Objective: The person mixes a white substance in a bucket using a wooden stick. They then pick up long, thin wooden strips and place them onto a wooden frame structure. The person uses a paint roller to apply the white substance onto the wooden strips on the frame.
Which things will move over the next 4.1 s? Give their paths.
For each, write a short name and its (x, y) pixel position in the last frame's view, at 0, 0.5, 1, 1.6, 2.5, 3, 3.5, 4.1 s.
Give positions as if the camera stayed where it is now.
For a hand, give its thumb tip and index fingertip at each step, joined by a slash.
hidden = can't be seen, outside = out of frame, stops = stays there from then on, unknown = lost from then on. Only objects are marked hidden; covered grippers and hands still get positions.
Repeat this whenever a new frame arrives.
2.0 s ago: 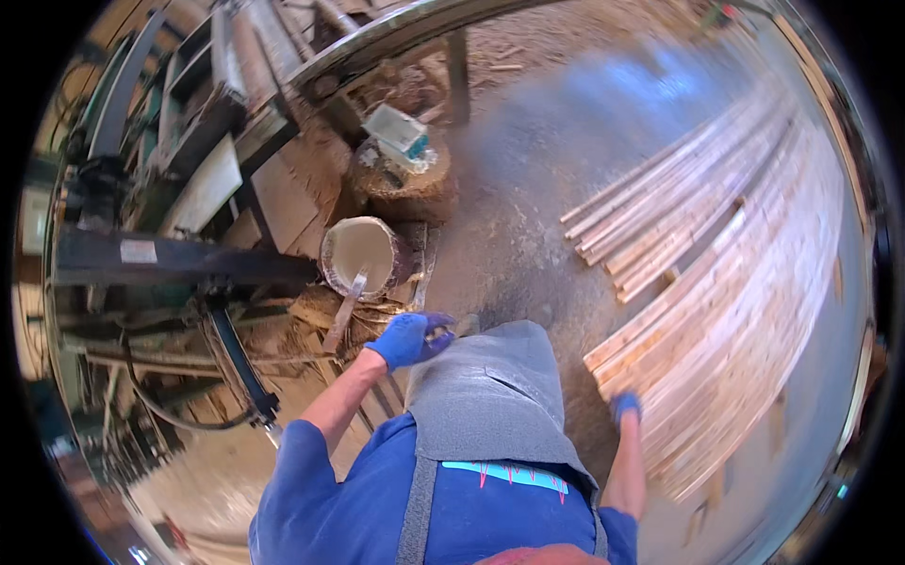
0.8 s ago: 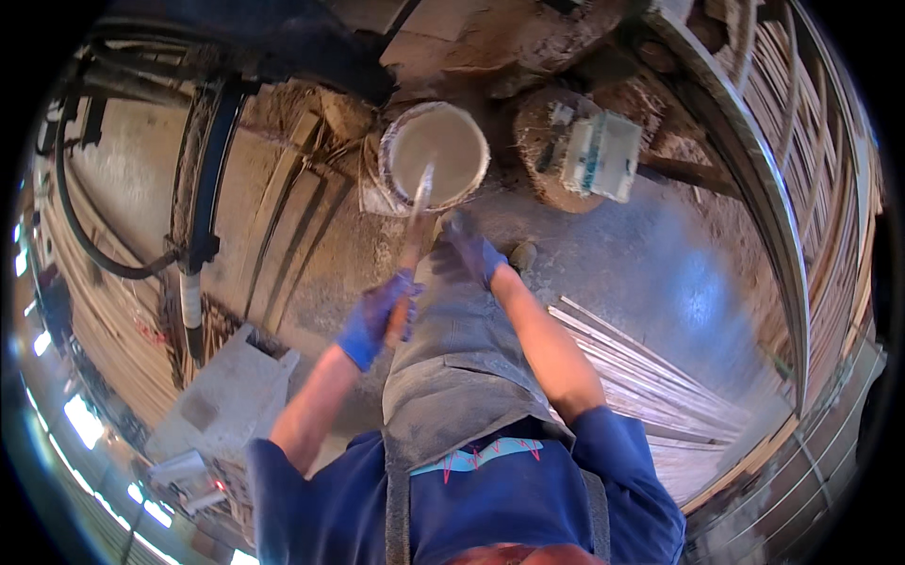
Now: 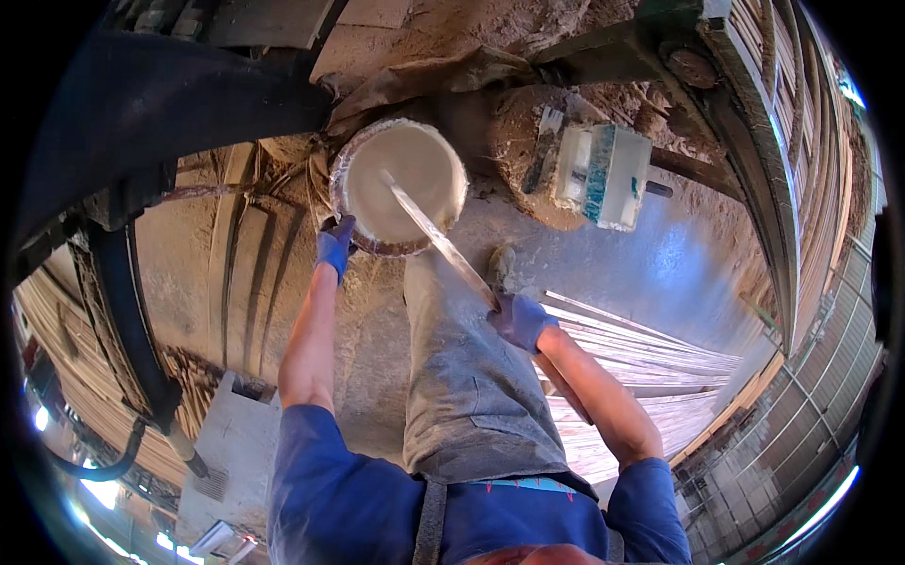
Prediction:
brown bucket of white glue: (399, 186) (397, 216) (452, 329) (638, 294) (690, 206) (682, 204) (734, 227) (749, 233)
wooden stirring stick: (484, 290) (538, 319) (632, 370) (712, 375) (731, 347) (737, 333) (726, 304) (719, 293)
left hand: (355, 214)/(351, 216) (353, 256)/(338, 251) (397, 373)/(378, 391) (698, 339)/(660, 325) (751, 244)/(734, 214) (738, 237)/(721, 202) (738, 236)/(735, 220) (739, 237)/(737, 221)
right hand: (495, 313)/(494, 296) (535, 328)/(529, 318) (572, 360)/(556, 351) (651, 352)/(637, 338) (681, 331)/(659, 315) (689, 319)/(671, 298) (682, 299)/(690, 282) (685, 294)/(671, 287)

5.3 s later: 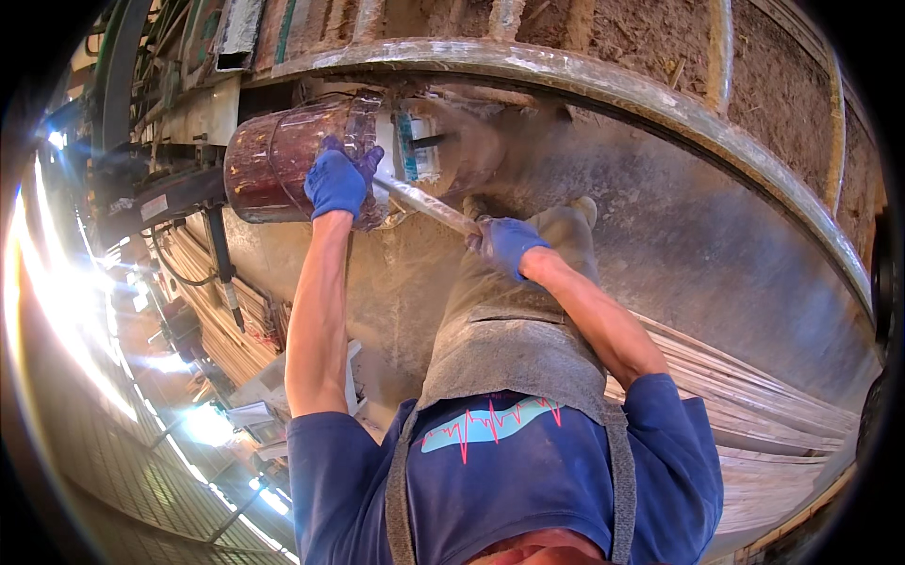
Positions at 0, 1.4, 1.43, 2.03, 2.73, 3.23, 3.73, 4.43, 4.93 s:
brown bucket of white glue: (308, 161) (295, 180) (294, 179) (290, 188) (306, 178) (300, 173) (294, 194) (333, 224) (329, 244)
wooden stirring stick: (474, 230) (464, 217) (463, 217) (445, 241) (354, 255) (339, 297) (361, 283) (285, 297) (303, 308)
left hand: (380, 154)/(337, 148) (357, 169)/(317, 168) (356, 169)/(317, 168) (346, 174)/(309, 168) (291, 179)/(286, 173) (272, 174)/(267, 174) (264, 204)/(259, 203) (312, 227)/(310, 227) (312, 265)/(310, 261)
right hand: (473, 238)/(484, 237) (485, 225)/(490, 241) (488, 228)/(493, 244) (510, 254)/(514, 257) (497, 271)/(504, 283) (458, 321)/(465, 329) (415, 259)/(423, 270) (362, 297)/(372, 303) (344, 303)/(355, 306)

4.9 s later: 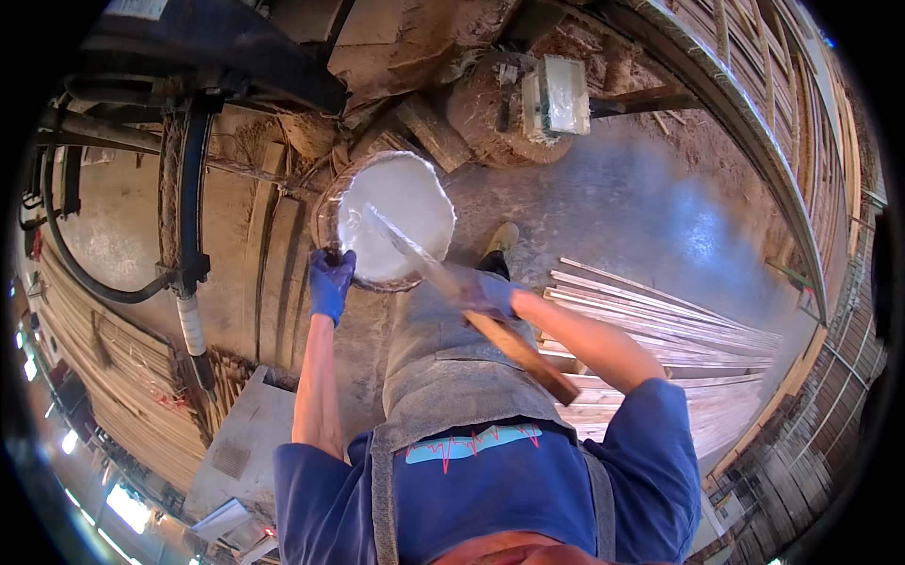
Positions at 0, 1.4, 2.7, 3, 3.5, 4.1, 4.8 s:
brown bucket of white glue: (386, 220) (373, 185) (410, 137) stops
wooden stirring stick: (467, 304) (397, 286) (412, 64) stops
small glue-crusted brush: (505, 96) (505, 96) (498, 84) (502, 89) (463, 85) (458, 128) (451, 124)
left hand: (352, 258)/(342, 252) (338, 211)/(330, 212) (375, 155)/(369, 155) (360, 158)/(357, 157) (352, 156)/(349, 157) (358, 152)/(358, 160) (363, 151)/(359, 142)
right hand: (451, 302)/(455, 306) (381, 250)/(378, 254) (493, 121)/(511, 115) (492, 134)/(503, 132) (467, 127)/(471, 127) (483, 178)/(483, 170) (480, 188)/(481, 175)

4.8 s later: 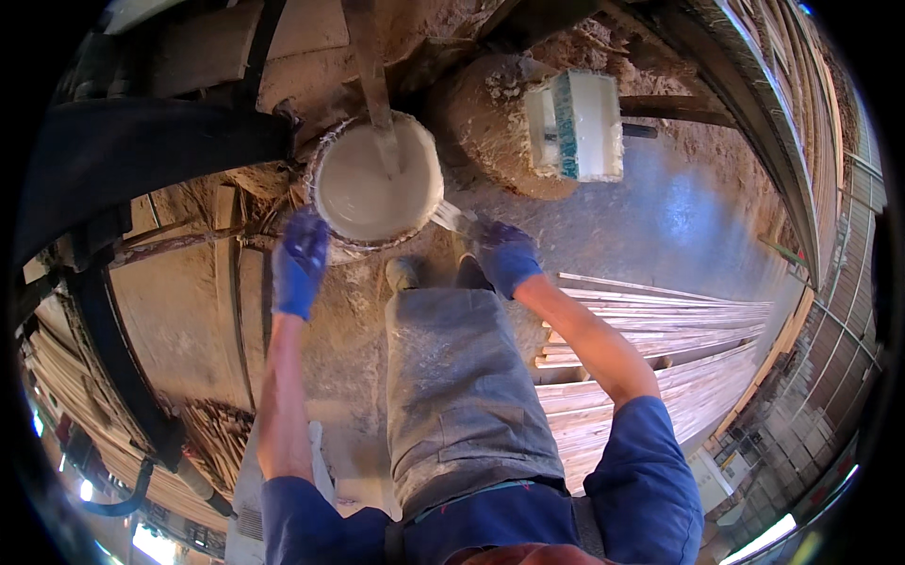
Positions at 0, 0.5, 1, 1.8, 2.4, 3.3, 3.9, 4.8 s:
small glue-crusted brush: (464, 225) (526, 169) (768, 317) hidden hidden hidden hidden hidden
bunch of long thin wooden strips: hidden hidden (647, 362) (647, 362) (647, 362) (647, 362) (647, 362) (622, 355)
left hand: (328, 229)/(320, 214) (609, 533)/(720, 421) outside/(729, 539) (669, 343)/(668, 328) (673, 314)/(666, 300) (676, 308)/(670, 294) (629, 347)/(631, 337) (642, 341)/(643, 334)
right hand: (484, 246)/(482, 227) (509, 183)/(525, 167) (527, 430)/(521, 435) (562, 415)/(556, 415) (534, 399)/(526, 394) (572, 401)/(566, 393) (578, 344)/(572, 342) (556, 345)/(545, 357)

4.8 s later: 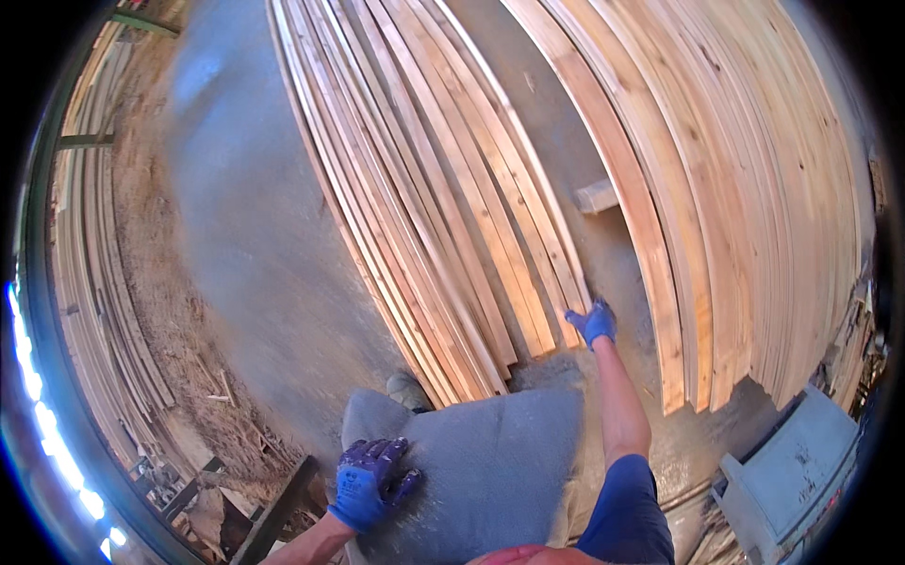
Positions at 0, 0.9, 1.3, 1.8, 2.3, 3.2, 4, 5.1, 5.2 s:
bunch of long thin wooden strips: (506, 141) (508, 178) (500, 163) (406, 65) hidden hidden hidden hidden hidden
left hand: (416, 477)/(404, 447) (418, 482)/(408, 455) (416, 478)/(406, 451) (433, 487)/(429, 460) outside unknown
right hand: (566, 315)/(595, 299) (557, 333)/(577, 318) (543, 330)/(575, 310) (560, 440)/(606, 397) outside (110, 525)/(146, 505) (53, 387)/(74, 393) unknown

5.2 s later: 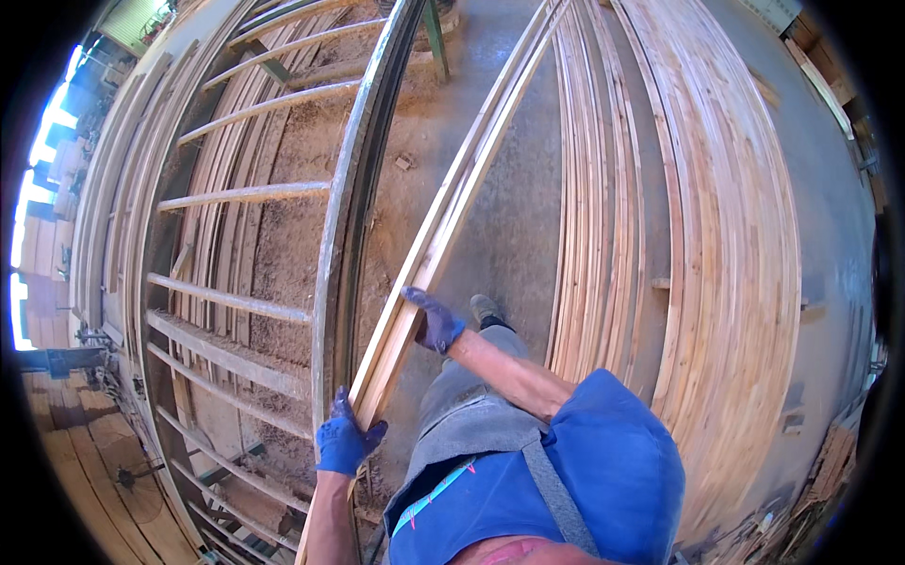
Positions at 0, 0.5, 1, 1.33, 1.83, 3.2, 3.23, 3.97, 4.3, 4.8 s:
bunch of long thin wooden strips: (438, 233) (485, 189) (489, 194) (427, 168) (259, 243) (262, 377) (264, 377) (279, 418) (286, 433) (281, 234)
left hand: (383, 430)/(341, 396) (383, 504)/(350, 489) (384, 542)/(357, 527) (366, 539)/(341, 526) (304, 530)/(273, 523) (286, 458)/(255, 458) (288, 460)/(258, 460) (296, 475)/(275, 478) (304, 486)/(290, 487) (314, 483)/(297, 483)
right hand: (408, 293)/(400, 291) (503, 168)/(477, 178) (469, 227)/(453, 231) (408, 200)/(392, 206) (266, 246)/(264, 252) (282, 240)/(289, 248) (284, 240)/(289, 248) (302, 221)/(305, 231) (303, 232)/(307, 241) (291, 250)/(294, 256)

